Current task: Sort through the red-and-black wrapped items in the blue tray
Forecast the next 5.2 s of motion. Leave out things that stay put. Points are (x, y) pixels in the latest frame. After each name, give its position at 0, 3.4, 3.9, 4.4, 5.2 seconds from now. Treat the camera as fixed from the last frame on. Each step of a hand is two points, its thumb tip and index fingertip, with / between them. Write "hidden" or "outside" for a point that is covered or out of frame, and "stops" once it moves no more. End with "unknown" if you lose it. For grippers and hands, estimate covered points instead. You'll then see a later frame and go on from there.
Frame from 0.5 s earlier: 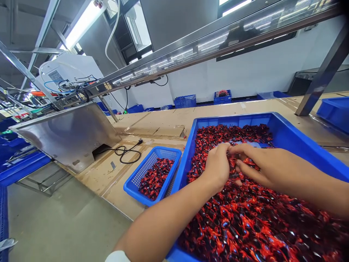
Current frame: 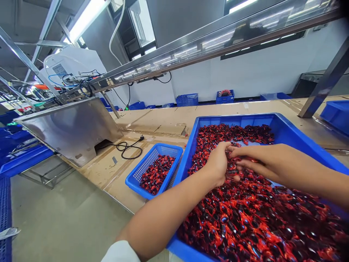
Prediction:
handful of red-and-black wrapped items: (231, 167) (221, 158) (223, 157) (224, 157) (223, 153)
left hand: (230, 144)/(243, 150) (213, 142)/(228, 148) unknown
right hand: (238, 162)/(228, 158) (219, 158)/(214, 148) (233, 143)/(226, 138) (231, 147)/(233, 152) (249, 135)/(240, 134)

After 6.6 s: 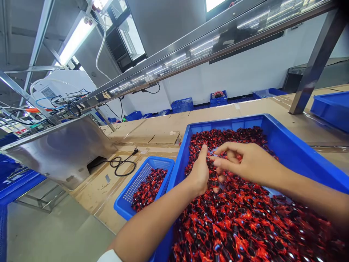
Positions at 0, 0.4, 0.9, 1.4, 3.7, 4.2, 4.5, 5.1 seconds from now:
left hand: (206, 145)/(229, 162) (210, 143)/(232, 165) (200, 145)/(229, 169) (219, 153)/(222, 165) (215, 158)/(225, 161) (210, 156)/(218, 162) (211, 158)/(219, 165) (218, 159)/(218, 166)

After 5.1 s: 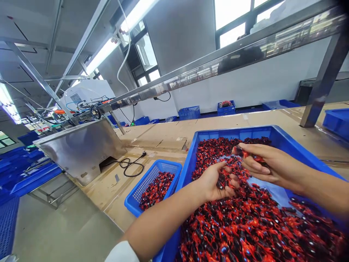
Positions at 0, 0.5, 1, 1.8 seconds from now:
handful of red-and-black wrapped items: (250, 155) (268, 157) (274, 159) (269, 162)
left hand: (225, 165)/(226, 171) (226, 161)/(225, 168) (228, 161)/(228, 170) (230, 159)/(231, 170)
right hand: (236, 143)/(256, 166) (254, 149)/(260, 161) (253, 151)/(272, 165) (250, 148)/(258, 164)

